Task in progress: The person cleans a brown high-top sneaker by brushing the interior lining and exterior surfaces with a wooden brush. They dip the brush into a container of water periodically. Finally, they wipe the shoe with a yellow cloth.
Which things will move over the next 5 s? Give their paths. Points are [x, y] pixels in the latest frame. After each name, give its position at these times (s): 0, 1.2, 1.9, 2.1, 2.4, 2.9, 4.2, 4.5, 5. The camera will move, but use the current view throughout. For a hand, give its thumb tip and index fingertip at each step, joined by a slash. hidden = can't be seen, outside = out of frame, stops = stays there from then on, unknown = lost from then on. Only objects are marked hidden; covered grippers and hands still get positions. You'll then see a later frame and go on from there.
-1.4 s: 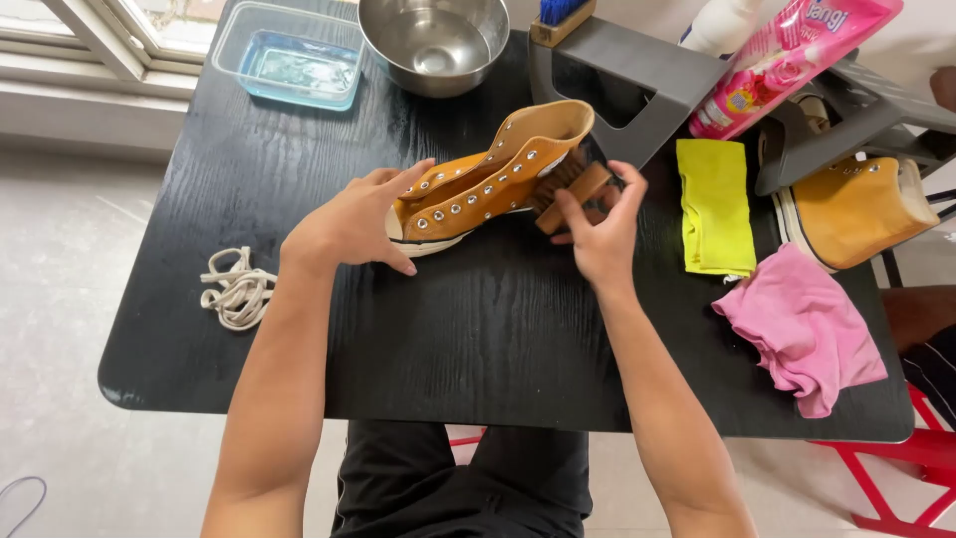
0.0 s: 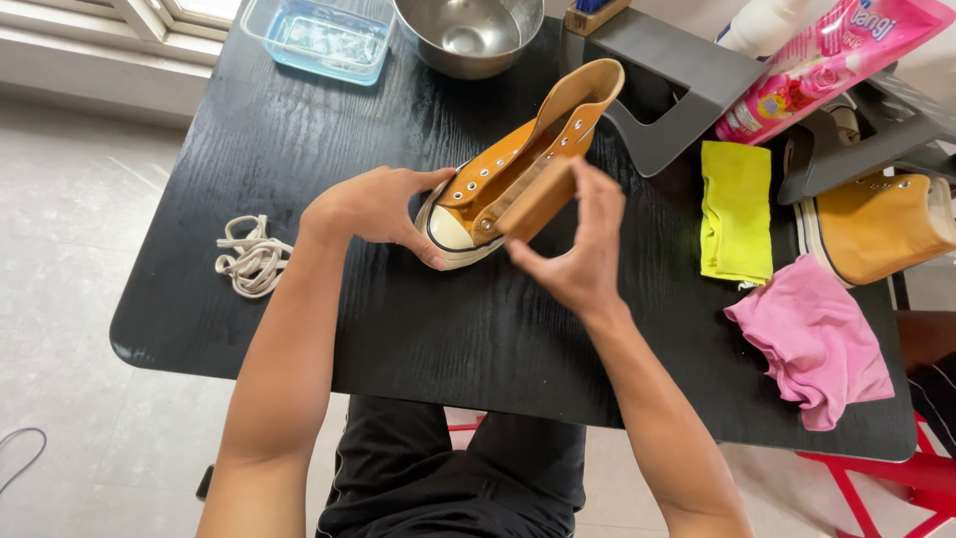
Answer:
mustard-brown high-top sneaker: [511, 172] [505, 166] [502, 176] [507, 167] [522, 177] [532, 185] [516, 172] [511, 166] [509, 164]
wooden brush with brown bristles: [533, 200] [513, 209] [464, 167] [497, 186] [639, 149] [630, 152] [634, 152] [628, 152] [627, 154]
left hand: [445, 277]/[450, 168] [450, 291]/[454, 166] [458, 278]/[432, 180] [458, 287]/[452, 150] [536, 148]/[552, 147] [546, 101]/[567, 95] [501, 152]/[530, 140] [480, 154]/[469, 172] [476, 132]/[489, 128]
right hand: [508, 245]/[576, 158] [501, 267]/[540, 163] [454, 218]/[471, 118] [491, 248]/[514, 134] [644, 173]/[691, 131] [635, 171]/[682, 145] [644, 170]/[686, 144] [641, 170]/[678, 145] [640, 170]/[675, 144]

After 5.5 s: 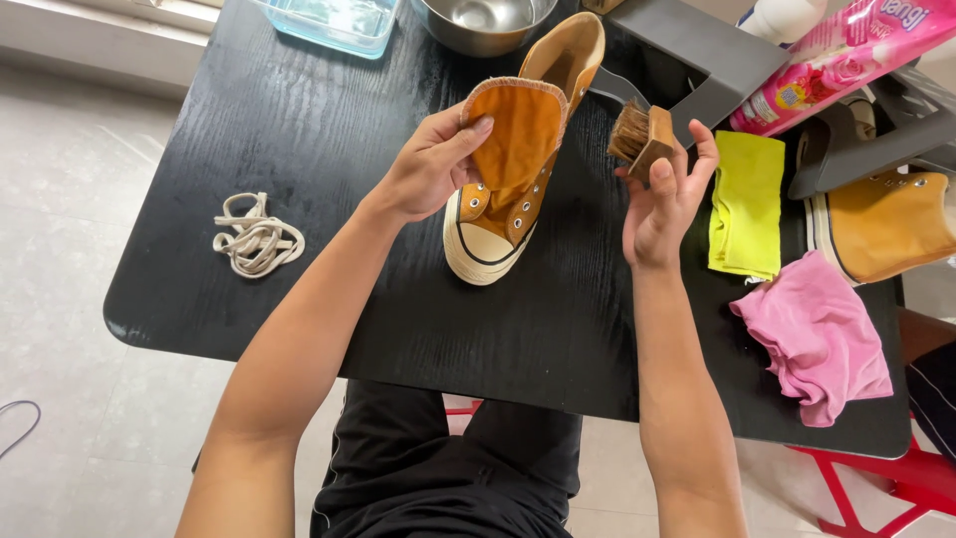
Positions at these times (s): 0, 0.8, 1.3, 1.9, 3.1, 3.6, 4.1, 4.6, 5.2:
mustard-brown high-top sneaker: [520, 155] [528, 156] [523, 157] [524, 170] [523, 175] [532, 177] [524, 172] [517, 166] [521, 161]
wooden brush with brown bristles: [644, 139] [652, 139] [596, 142] [577, 151] [568, 150] [614, 159] [584, 171] [540, 207] [553, 178]
left hand: [485, 123]/[515, 115] [535, 202]/[508, 205] [537, 233]/[525, 226] [519, 292]/[556, 289] [511, 266]/[516, 266] [551, 186]/[507, 215] [530, 170]/[520, 199] [511, 153]/[531, 171] [504, 137]/[534, 174]
right hand: [661, 161]/[692, 129] [685, 164]/[696, 124] [644, 164]/[626, 127] [615, 169]/[617, 135] [598, 169]/[610, 136] [626, 164]/[614, 141] [572, 234]/[651, 150] [538, 267]/[563, 159] [535, 223]/[590, 132]

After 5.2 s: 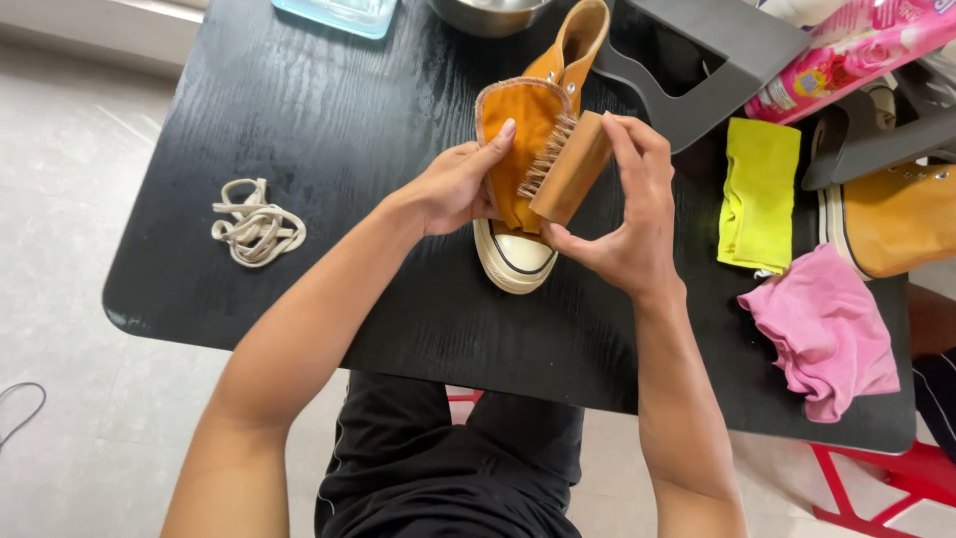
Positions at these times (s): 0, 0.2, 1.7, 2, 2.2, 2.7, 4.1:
mustard-brown high-top sneaker: [530, 149] [528, 157] [535, 91] [517, 168] [510, 170] [509, 171] [516, 139]
wooden brush with brown bristles: [565, 167] [549, 123] outside hidden hidden hidden hidden
left hand: [513, 124]/[543, 163] [508, 129]/[533, 164] [513, 174]/[498, 185] [520, 140]/[550, 166] [514, 142]/[545, 162] [513, 138]/[543, 158] [494, 123]/[541, 157]
right hand: [544, 215]/[605, 119] [536, 172]/[589, 74] outside unknown

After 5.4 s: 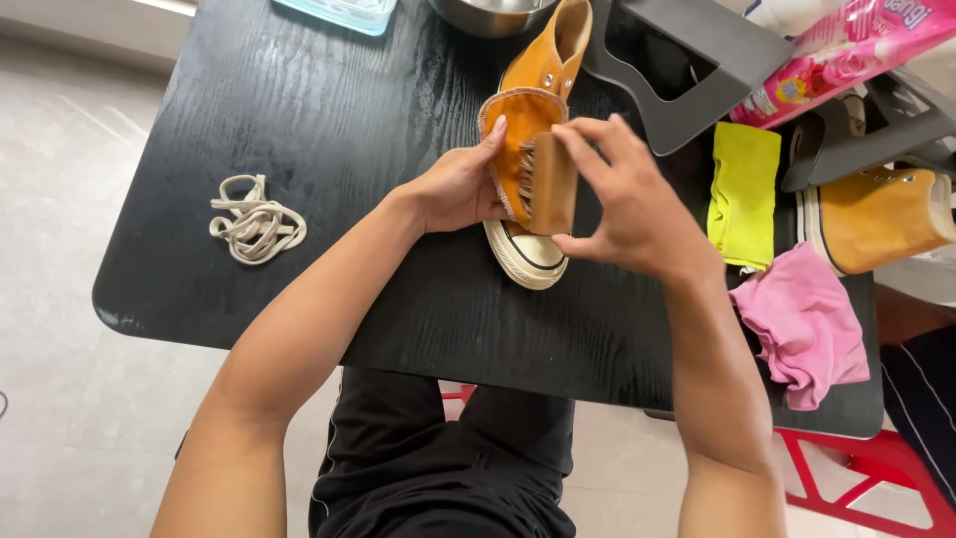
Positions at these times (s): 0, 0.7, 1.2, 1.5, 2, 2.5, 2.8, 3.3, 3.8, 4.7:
wooden brush with brown bristles: [547, 182] [573, 171] [541, 161] [550, 149] [549, 137] [551, 141] [556, 134] [547, 187] [547, 184] [571, 190]
left hand: [506, 120]/[551, 153] [506, 123]/[529, 155] [503, 118]/[536, 147] [496, 105]/[542, 139] [504, 122]/[524, 151] [506, 122]/[528, 148] [512, 128]/[529, 153] [504, 118]/[521, 139] [505, 111]/[522, 135] [503, 108]/[524, 127]
right hand: [550, 236]/[561, 122] [573, 226]/[580, 110] [543, 211]/[561, 97] [546, 206]/[570, 92] [545, 195]/[580, 74] [545, 201]/[576, 83] [549, 196]/[588, 76] [557, 242]/[549, 131] [553, 242]/[553, 125] [576, 247]/[571, 138]

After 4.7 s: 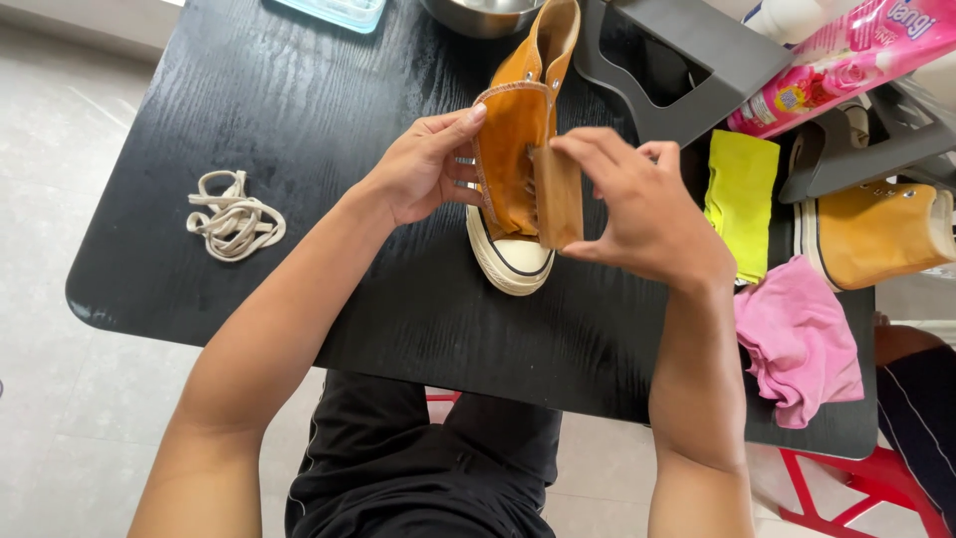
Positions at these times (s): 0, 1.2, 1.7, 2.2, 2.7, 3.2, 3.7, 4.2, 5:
wooden brush with brown bristles: [554, 196] [552, 207] [548, 163] [523, 209] [536, 200] [549, 133] [527, 145] [524, 163] [511, 228]
left hand: [484, 110]/[508, 130] [498, 204]/[510, 203] [496, 190]/[508, 196] [497, 191]/[514, 194] [495, 186]/[519, 179] [492, 197]/[524, 166] [446, 89]/[532, 130] [434, 84]/[536, 130] [421, 79]/[536, 113]
right hand: [559, 255]/[554, 143] [569, 272]/[552, 151] [540, 238]/[554, 118] [541, 264]/[529, 149] [545, 256]/[539, 143] [540, 202]/[570, 81] [526, 208]/[548, 91] [525, 221]/[532, 108] [520, 286]/[527, 173]

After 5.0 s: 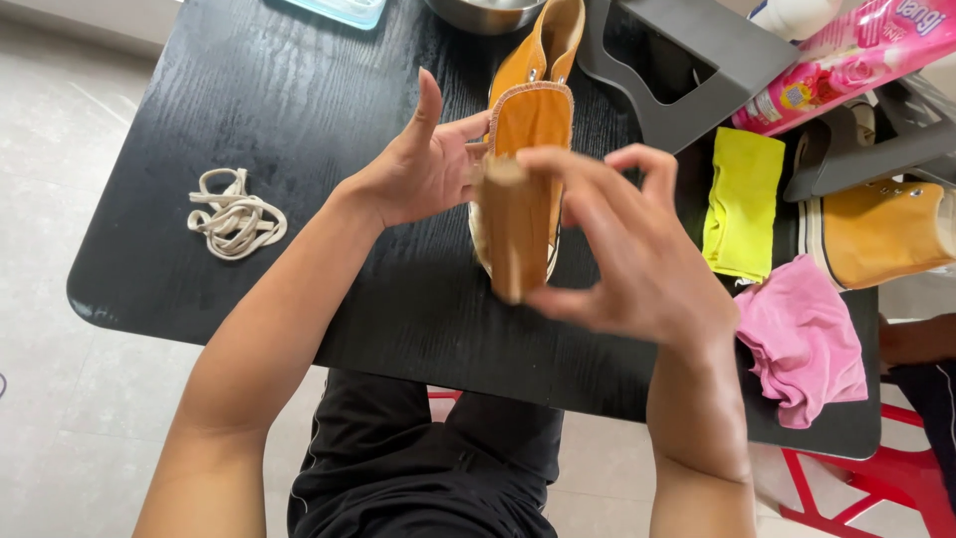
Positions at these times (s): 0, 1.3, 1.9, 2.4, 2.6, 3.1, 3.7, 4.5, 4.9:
wooden brush with brown bristles: [514, 229] [533, 176] [529, 184] [579, 158] [581, 144] [566, 175] [545, 185] [553, 130] [566, 115]
left hand: [423, 78]/[539, 112] [430, 88]/[539, 119] [423, 84]/[537, 117] [433, 87]/[529, 114] [444, 92]/[532, 121] [473, 116]/[541, 129] [451, 116]/[539, 117] [431, 118]/[548, 114] [418, 109]/[543, 112]
right hand: [523, 287]/[531, 173] [538, 234]/[543, 110] [538, 238]/[538, 118] [568, 223]/[589, 106] [565, 220]/[590, 101] [563, 236]/[573, 119] [552, 254]/[545, 130] [538, 197]/[579, 71] [535, 186]/[597, 65]

